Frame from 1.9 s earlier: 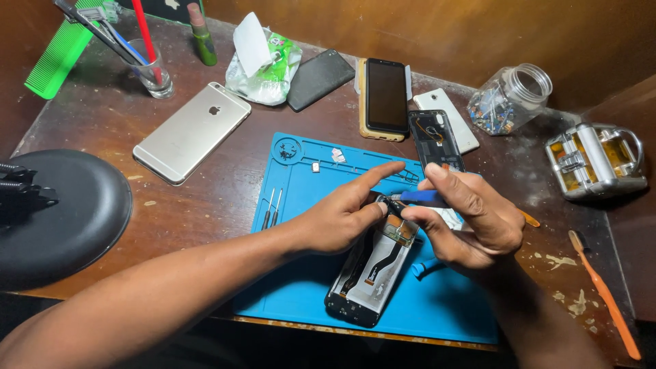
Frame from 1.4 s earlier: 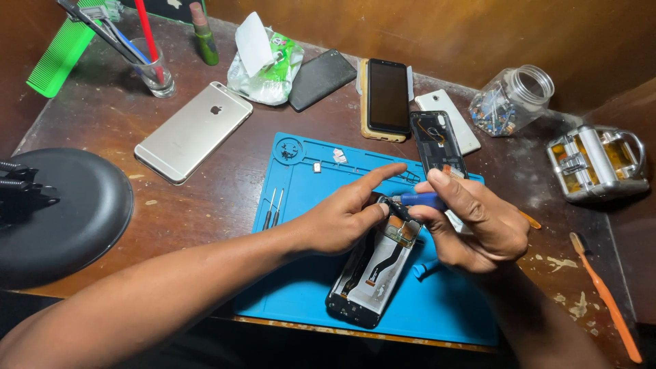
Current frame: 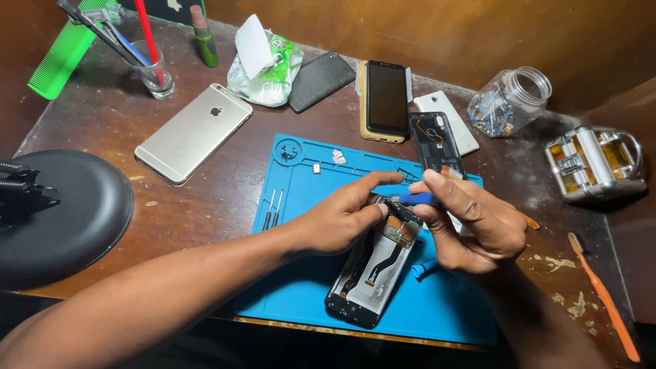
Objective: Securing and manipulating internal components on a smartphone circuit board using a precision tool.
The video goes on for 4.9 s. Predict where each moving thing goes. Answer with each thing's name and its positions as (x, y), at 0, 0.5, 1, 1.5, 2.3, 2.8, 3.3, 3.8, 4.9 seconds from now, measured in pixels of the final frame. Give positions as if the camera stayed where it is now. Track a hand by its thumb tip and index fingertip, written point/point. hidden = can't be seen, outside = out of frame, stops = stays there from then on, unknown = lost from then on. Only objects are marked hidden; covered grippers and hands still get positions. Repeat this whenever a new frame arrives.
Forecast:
blue-handled precision tool: (418, 199) (418, 202) (415, 202) (420, 200) (415, 199) (411, 200) (412, 203) (411, 205) (431, 184)
left hand: (382, 207)/(408, 175) (384, 206)/(410, 178) (389, 205)/(409, 198) (390, 207)/(411, 203) (369, 206)/(374, 226) (366, 210)/(400, 212) (376, 205)/(390, 221) (375, 204)/(388, 221) (378, 202)/(405, 206)
right hand: (416, 209)/(427, 176) (418, 208)/(418, 183) (419, 215)/(417, 188) (405, 217)/(423, 172) (415, 209)/(427, 175) (415, 210)/(422, 177) (414, 212)/(424, 177) (418, 215)/(416, 186) (428, 185)/(454, 148)

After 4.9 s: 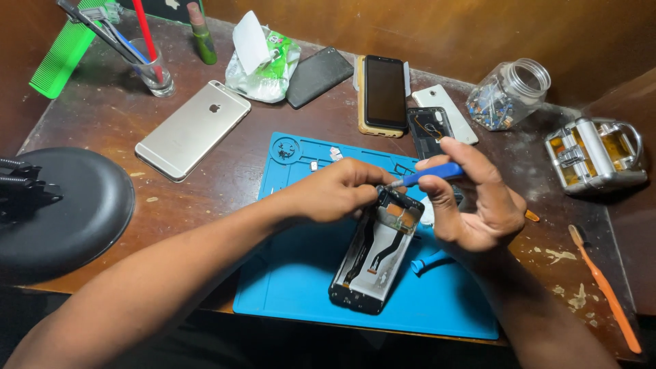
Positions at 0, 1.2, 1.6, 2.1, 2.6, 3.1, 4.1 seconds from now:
opened smartphone with exposed circuit board: (376, 251) (344, 198) (374, 240) (374, 242) stops
blue-handled precision tool: (427, 175) (430, 176) (439, 175) (437, 172) (438, 176) (434, 189) (431, 176)
left hand: (376, 195)/(403, 199) (332, 150)/(352, 124) (375, 192)/(397, 186) (390, 201)/(395, 196) (391, 201)/(392, 200) (388, 198)/(390, 199) (375, 209)/(389, 168)
right hand: (424, 177)/(449, 140) (430, 171)/(439, 145) (463, 159)/(456, 140) (462, 158)/(459, 137) (458, 169)/(465, 143) (438, 198)/(460, 156) (439, 178)/(456, 144)

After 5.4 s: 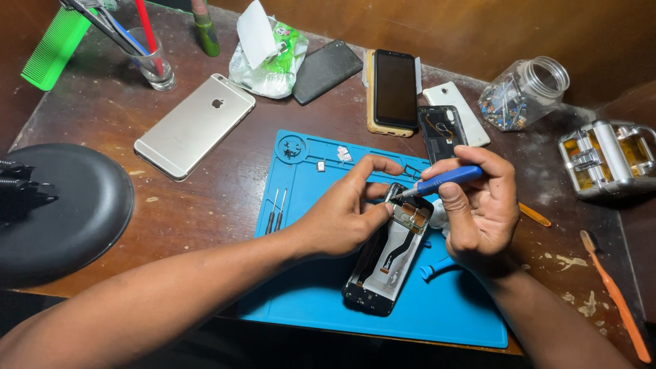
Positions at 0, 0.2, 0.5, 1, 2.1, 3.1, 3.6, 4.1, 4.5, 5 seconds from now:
blue-handled precision tool: (439, 183) (440, 183) (445, 180) (448, 182) (449, 195) (441, 194) (435, 196) (431, 201) (447, 184) (451, 181)
left hand: (385, 210)/(402, 174) (387, 208)/(400, 174) (395, 201)/(398, 188) (394, 201)/(395, 199) (393, 199)/(394, 198) (385, 219)/(397, 168) (384, 221)/(395, 166) (387, 220)/(398, 167) (397, 209)/(405, 192) (398, 205)/(400, 199)
right hand: (451, 184)/(466, 150) (453, 183)/(468, 149) (464, 176)/(476, 144) (469, 180)/(484, 148) (448, 201)/(479, 170) (435, 203)/(467, 167) (426, 206)/(454, 171) (420, 212)/(446, 178) (458, 185)/(478, 149) (461, 182)/(483, 148)

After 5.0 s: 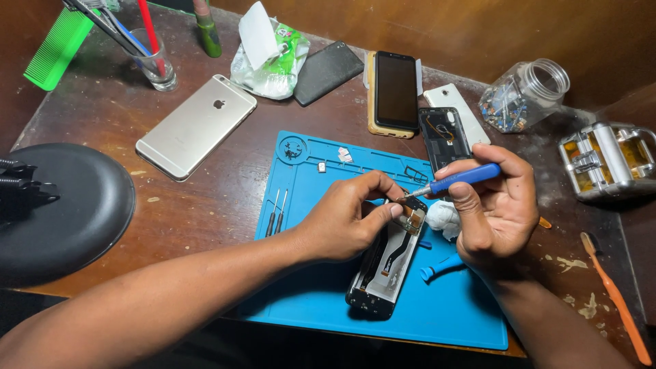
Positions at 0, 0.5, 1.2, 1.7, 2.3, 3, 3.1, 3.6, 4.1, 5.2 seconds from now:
blue-handled precision tool: (452, 182) (451, 192) (451, 192) (446, 197) (438, 199) (432, 201) (432, 204) (422, 209) stops
left hand: (399, 206)/(401, 200) (396, 199)/(398, 202) (395, 200)/(398, 204) (397, 198)/(399, 202) (368, 207)/(399, 174) (368, 206)/(401, 173) (371, 214)/(402, 172) (379, 216)/(399, 165) (386, 221)/(403, 173) (389, 225)/(405, 176)
right hand: (462, 183)/(483, 149) (448, 199)/(482, 167) (448, 198)/(481, 166) (444, 206)/(475, 169) (435, 208)/(463, 172) (426, 213)/(451, 176) (425, 217)/(464, 174) (427, 223)/(436, 195) (435, 216)/(438, 192) (429, 220)/(438, 187)

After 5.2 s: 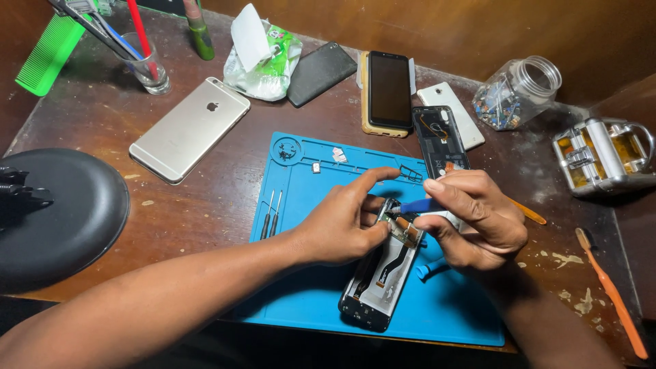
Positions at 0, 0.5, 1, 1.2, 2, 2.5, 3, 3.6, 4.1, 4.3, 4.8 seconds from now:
blue-handled precision tool: (420, 206) (417, 206) (418, 205) (422, 204) (414, 206) (415, 207) (410, 214) (405, 211) (403, 210) (402, 212) (420, 205)
right hand: (422, 218)/(430, 186) (427, 212)/(430, 189) (429, 211)/(426, 186) (425, 217)/(430, 183) (426, 211)/(424, 184) (428, 218)/(430, 192) (411, 227)/(422, 196) (414, 219)/(419, 199) (412, 201)/(424, 192) (414, 199)/(423, 193) (429, 194)/(441, 177)

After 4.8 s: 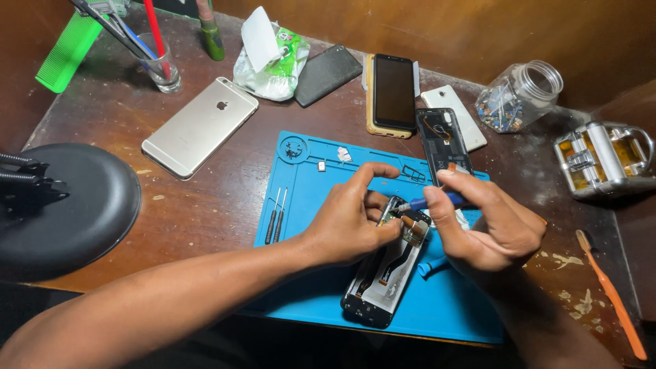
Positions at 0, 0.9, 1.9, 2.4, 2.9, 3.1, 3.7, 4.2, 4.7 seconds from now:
blue-handled precision tool: (423, 203) (460, 199) (453, 199) (439, 203) (436, 205) (435, 204) (420, 206) (406, 206) (410, 206)
left hand: (397, 223)/(398, 181) (385, 200)/(401, 204) (386, 200)/(394, 206) (383, 203)/(395, 197) (382, 202)/(394, 196) (381, 203)/(393, 197) (381, 203)/(393, 199) (382, 202)/(392, 198) (383, 202)/(391, 204)
right hand: (431, 192)/(444, 176) (481, 200)/(497, 172) (466, 202)/(484, 177) (449, 212)/(465, 183) (445, 220)/(459, 189) (443, 221)/(459, 189) (438, 222)/(436, 197) (422, 220)/(410, 209) (414, 223)/(426, 208)

